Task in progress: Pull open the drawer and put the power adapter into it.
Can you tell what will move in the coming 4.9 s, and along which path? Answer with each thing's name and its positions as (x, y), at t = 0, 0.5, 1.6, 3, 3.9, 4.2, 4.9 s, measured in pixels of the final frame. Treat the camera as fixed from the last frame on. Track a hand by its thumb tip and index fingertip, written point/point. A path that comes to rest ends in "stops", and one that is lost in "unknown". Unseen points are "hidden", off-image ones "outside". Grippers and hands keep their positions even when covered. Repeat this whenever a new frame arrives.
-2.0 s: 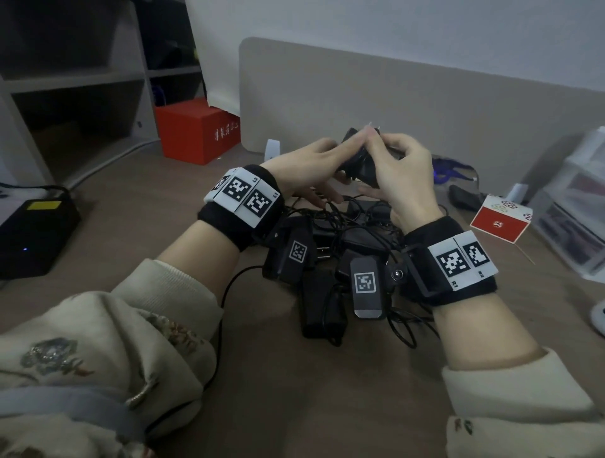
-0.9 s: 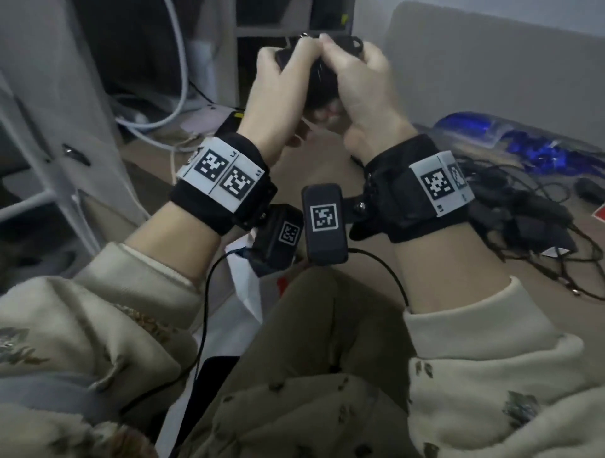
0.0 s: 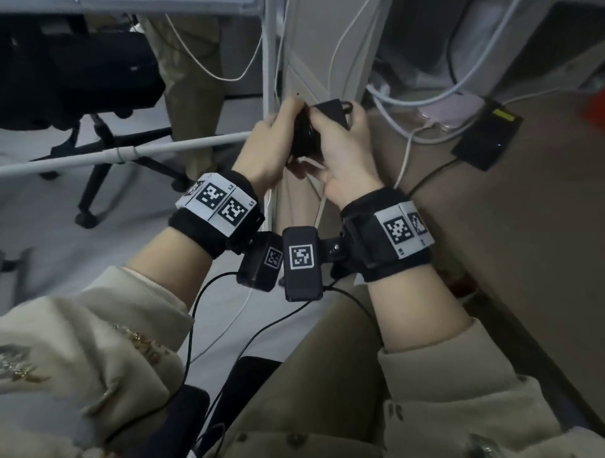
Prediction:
black power adapter with cable: (317, 128) (305, 147) (274, 137) (288, 137) (284, 142) (280, 126) (255, 107)
wooden drawer with black lock: (295, 104) (295, 104) (301, 114) (292, 116) (287, 111) (276, 102) (243, 121)
left hand: (298, 97)/(308, 134) (293, 129)/(286, 121) (283, 98)/(285, 115) (281, 100)/(271, 111) (281, 92)/(271, 113) (270, 101)/(272, 112) (203, 108)/(213, 120)
right hand: (309, 114)/(326, 104) (309, 130)/(335, 123) (274, 129)/(330, 75) (287, 128)/(309, 97) (282, 131)/(299, 106) (281, 115)/(297, 91) (258, 96)/(282, 84)

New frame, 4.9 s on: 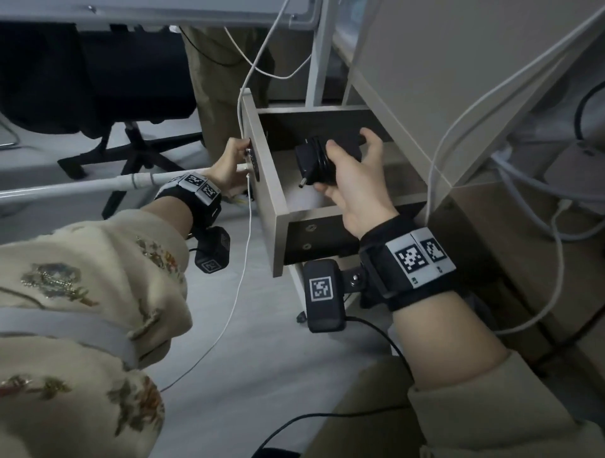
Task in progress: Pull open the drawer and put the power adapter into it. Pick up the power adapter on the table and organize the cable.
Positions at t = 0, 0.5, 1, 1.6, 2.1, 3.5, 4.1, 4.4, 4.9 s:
black power adapter with cable: (323, 159) (284, 173) (279, 185) (264, 199) (235, 206) hidden hidden hidden hidden
wooden drawer with black lock: (317, 189) (310, 172) (308, 171) (308, 171) (308, 171) hidden hidden hidden hidden
left hand: (251, 141)/(260, 155) (228, 100)/(243, 118) (224, 84)/(222, 102) (232, 110)/(218, 88) (209, 109)/(191, 84) unknown
right hand: (329, 145)/(357, 127) (286, 162)/(308, 131) (275, 184)/(275, 150) (271, 193)/(261, 190) (246, 180)/(237, 177) outside unknown

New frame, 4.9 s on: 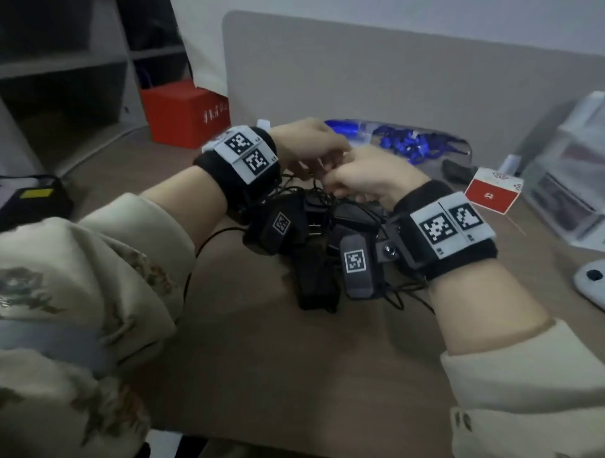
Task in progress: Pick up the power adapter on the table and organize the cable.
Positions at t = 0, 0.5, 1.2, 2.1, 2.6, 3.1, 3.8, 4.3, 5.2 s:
black power adapter with cable: hidden (294, 226) (291, 214) (338, 162) (307, 119) (300, 116) (335, 141) (322, 153) (318, 142)
left hand: (348, 146)/(341, 161) (310, 175)/(310, 188) (302, 178)/(286, 198) (329, 139)/(344, 162) (283, 110)/(325, 117) (279, 100)/(308, 130) (320, 120)/(336, 140) (308, 134)/(331, 156) (309, 129)/(325, 130)
right hand: (325, 180)/(323, 181) (285, 214)/(298, 209) (281, 204)/(293, 180) (343, 174)/(338, 152) (324, 194)/(314, 194) (372, 170)/(368, 175) (381, 120)/(398, 76) (369, 144)/(364, 127) (342, 172)/(332, 193)

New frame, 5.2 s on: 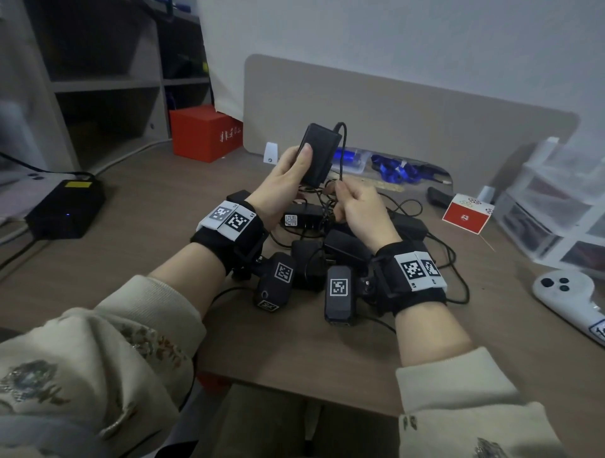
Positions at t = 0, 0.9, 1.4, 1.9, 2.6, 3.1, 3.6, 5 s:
black power adapter with cable: (319, 155) (324, 160) (312, 173) (319, 201) (328, 188) (321, 158) (293, 132) (292, 142)
left hand: (312, 143)/(325, 146) (319, 159)/(322, 153) (314, 176)/(312, 155) (325, 188)/(325, 202) (333, 154)/(354, 184) (323, 146)/(327, 159) (292, 121)/(293, 126) (293, 130)/(290, 140)
right hand: (337, 181)/(328, 198) (333, 195)/(330, 213) (324, 186)/(325, 201) (332, 175)/(341, 186) (343, 164)/(342, 192) (342, 182)/(335, 194) (356, 214)/(357, 206) (407, 171)/(410, 164)

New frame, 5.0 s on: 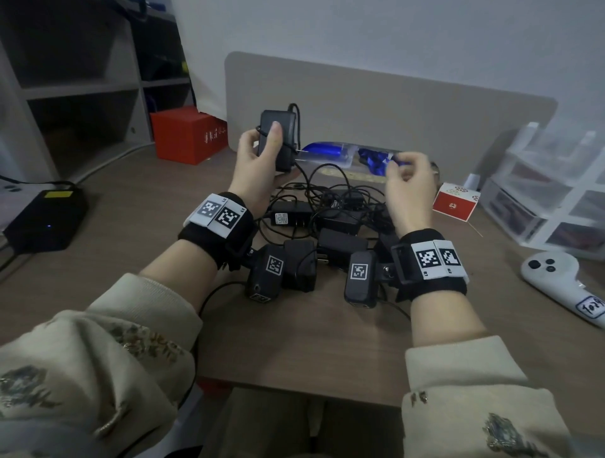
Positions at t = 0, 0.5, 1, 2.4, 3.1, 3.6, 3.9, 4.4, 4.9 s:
black power adapter with cable: (278, 140) (298, 141) (253, 123) (237, 139) (302, 152) (302, 159) (307, 174) (320, 207) (315, 212)
left hand: (278, 127)/(275, 137) (295, 131)/(299, 137) (252, 113)/(251, 121) (235, 128)/(223, 135) (301, 142)/(302, 149) (313, 148)/(299, 152) (319, 164)/(308, 167) (320, 169)/(311, 196) (323, 176)/(322, 203)
right hand: (394, 163)/(396, 156) (319, 181)/(312, 180) (357, 195)/(350, 192) (391, 172)/(403, 164) (316, 184)/(306, 179) (317, 186)/(313, 201) (309, 179)/(318, 192) (306, 188)/(346, 197) (338, 158)/(341, 194)

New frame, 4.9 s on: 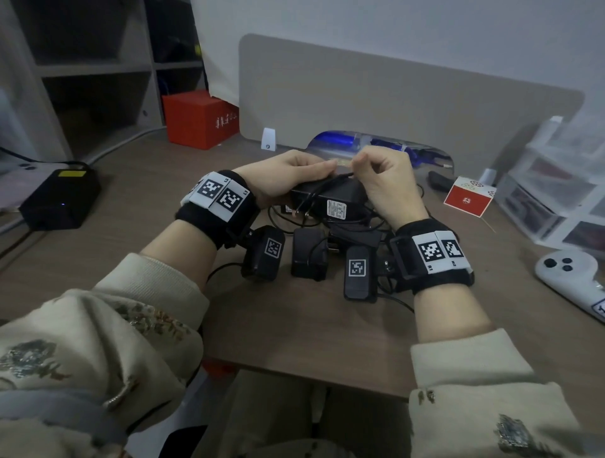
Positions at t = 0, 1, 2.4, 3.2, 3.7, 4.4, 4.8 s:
black power adapter with cable: (328, 199) (308, 133) (299, 150) (340, 185) (319, 141) (263, 113) (291, 121)
left hand: (337, 164)/(335, 191) (288, 103)/(282, 123) (291, 120)/(268, 117) (342, 141)/(346, 174) (309, 122)/(318, 131) (239, 104)/(254, 99) (268, 107)/(280, 107)
right hand: (355, 144)/(355, 183) (336, 175)/(328, 187) (307, 170)/(304, 182) (361, 131)/(362, 152) (362, 144)/(354, 151) (352, 184)/(352, 189) (366, 149)/(369, 128)

